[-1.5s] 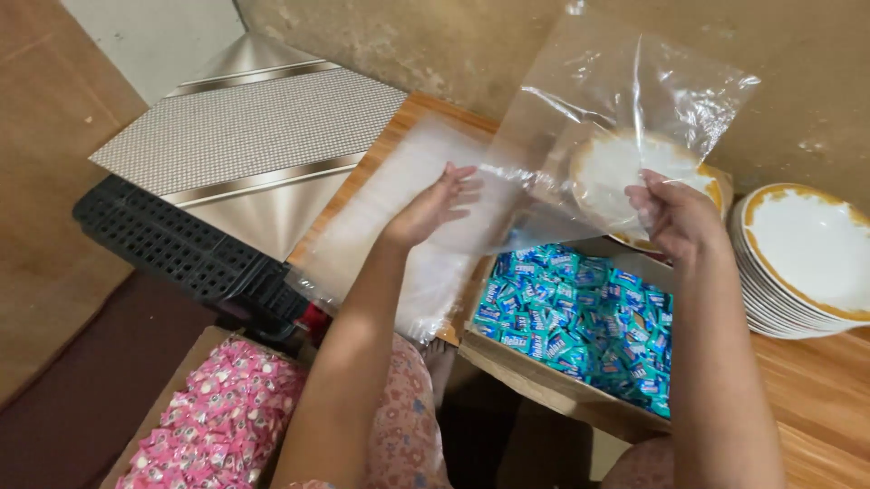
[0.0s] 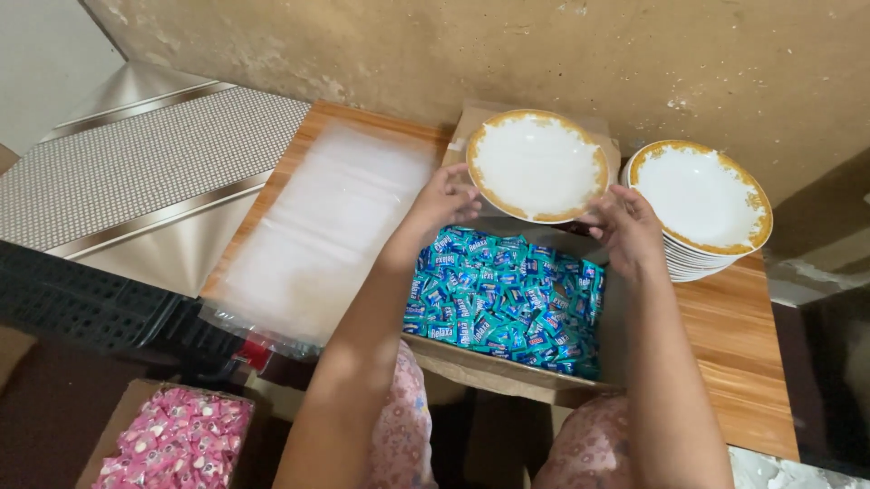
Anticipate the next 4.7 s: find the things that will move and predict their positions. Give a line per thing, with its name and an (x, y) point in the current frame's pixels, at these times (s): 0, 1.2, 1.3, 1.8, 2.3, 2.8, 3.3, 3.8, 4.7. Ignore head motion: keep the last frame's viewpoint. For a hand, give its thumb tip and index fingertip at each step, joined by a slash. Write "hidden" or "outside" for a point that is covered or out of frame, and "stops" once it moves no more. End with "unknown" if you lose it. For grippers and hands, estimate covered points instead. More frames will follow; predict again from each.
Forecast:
white plate with gold rim: (537, 166) (537, 165) (537, 165) (541, 172) (558, 254) (546, 288) (543, 262) (540, 222) (532, 199)
left hand: (472, 194)/(463, 165) (480, 179)/(479, 169) (488, 177)/(479, 166) (486, 169)/(476, 162) (478, 162)/(473, 155) (489, 173)/(479, 161) (484, 188)/(485, 168) (479, 199)/(477, 169) (470, 219)/(480, 190)
right hand: (605, 203)/(616, 187) (623, 216)/(635, 205) (601, 226)/(607, 210) (558, 212)/(575, 204) (621, 262)/(615, 246) (606, 276)/(594, 250) (600, 255)/(592, 244) (598, 241)/(601, 213) (568, 226)/(578, 212)

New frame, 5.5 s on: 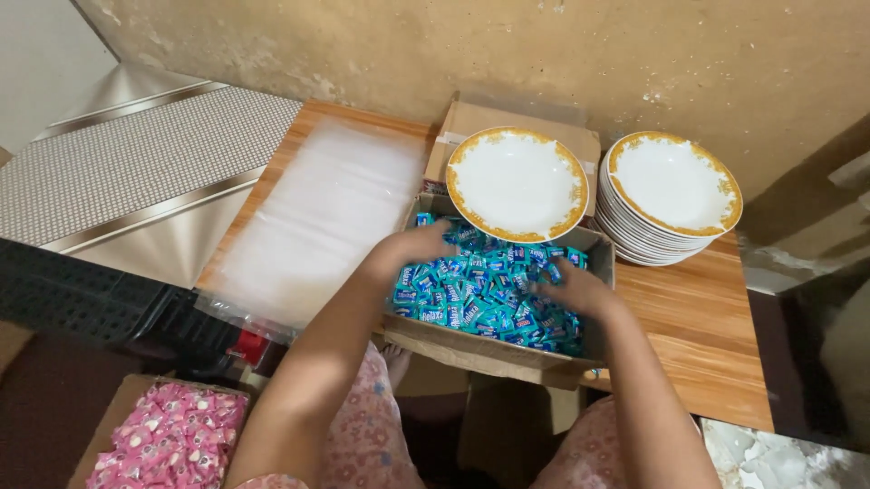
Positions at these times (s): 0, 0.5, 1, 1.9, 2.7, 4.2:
pair of teal wrapped candies: hidden hidden (525, 286) (519, 215) (504, 191) (504, 191)
teal wrapped candy: hidden hidden hidden hidden (523, 296) (488, 188)
left hand: (459, 249)/(448, 225) (478, 296)/(486, 274) (486, 267)/(484, 253) (475, 290)/(480, 280) (510, 296)/(524, 286) (531, 222)/(518, 194)
right hand: (533, 286)/(551, 261) (504, 302)/(496, 301) (521, 312)/(515, 310) (545, 229)/(535, 223) (534, 310)/(540, 294) (539, 284)/(530, 281)

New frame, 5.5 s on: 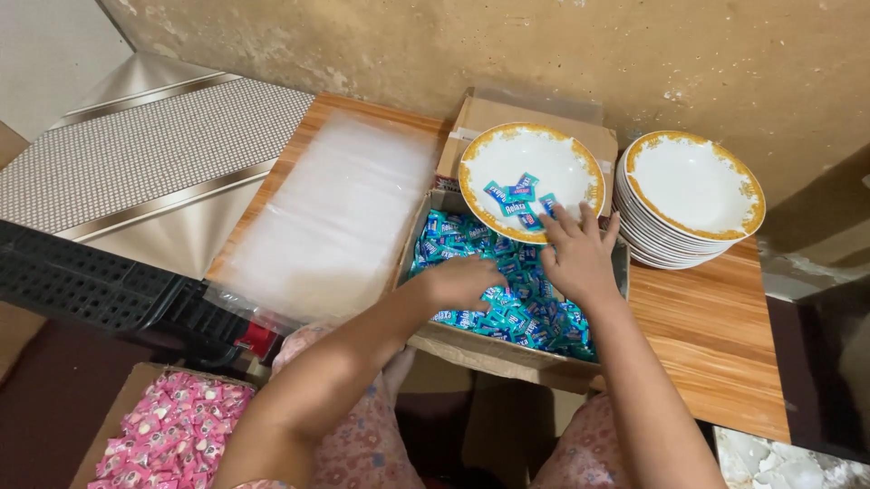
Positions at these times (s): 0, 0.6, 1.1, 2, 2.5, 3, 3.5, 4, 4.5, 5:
white plate with gold rim: (531, 182) (531, 182) (530, 162) stops
teal wrapped candies: (546, 208) (551, 187) stops
teal wrapped candy: hidden hidden (505, 279) (503, 167) (505, 166) (493, 176) stops
teal wrapped candies: hidden hidden hidden hidden (521, 278) (557, 223) (544, 213) stops
left hand: (490, 306)/(505, 286) (470, 303)/(483, 296) (506, 295)/(489, 283) (501, 191)/(520, 172) (514, 192)/(524, 175) (525, 229)/(524, 207) (509, 227)/(524, 218) (494, 289)/(504, 262) (461, 306)/(472, 284) (485, 269)/(484, 266)
right hand: (551, 248)/(541, 220) (553, 237)/(544, 220) (549, 231)/(568, 187) (510, 296)/(504, 289) (523, 284)/(511, 270) (569, 228)/(572, 214) (562, 219)/(549, 215) (535, 220)/(547, 199) (511, 298)/(510, 266) (538, 322)/(530, 317)

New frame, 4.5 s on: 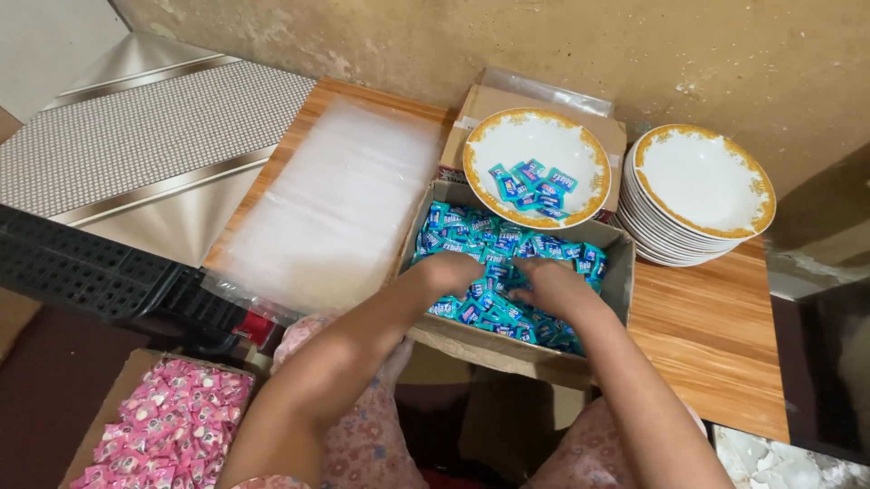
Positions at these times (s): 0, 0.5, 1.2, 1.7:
teal wrapped candy: hidden (478, 271) (518, 196) (529, 208)
left hand: (463, 301)/(474, 279) (488, 265)/(487, 262) (512, 199)/(530, 185) (534, 220)/(535, 203)
right hand: (514, 295)/(514, 263) (540, 320)/(532, 314) (536, 331)/(526, 314) (527, 329)/(520, 313)

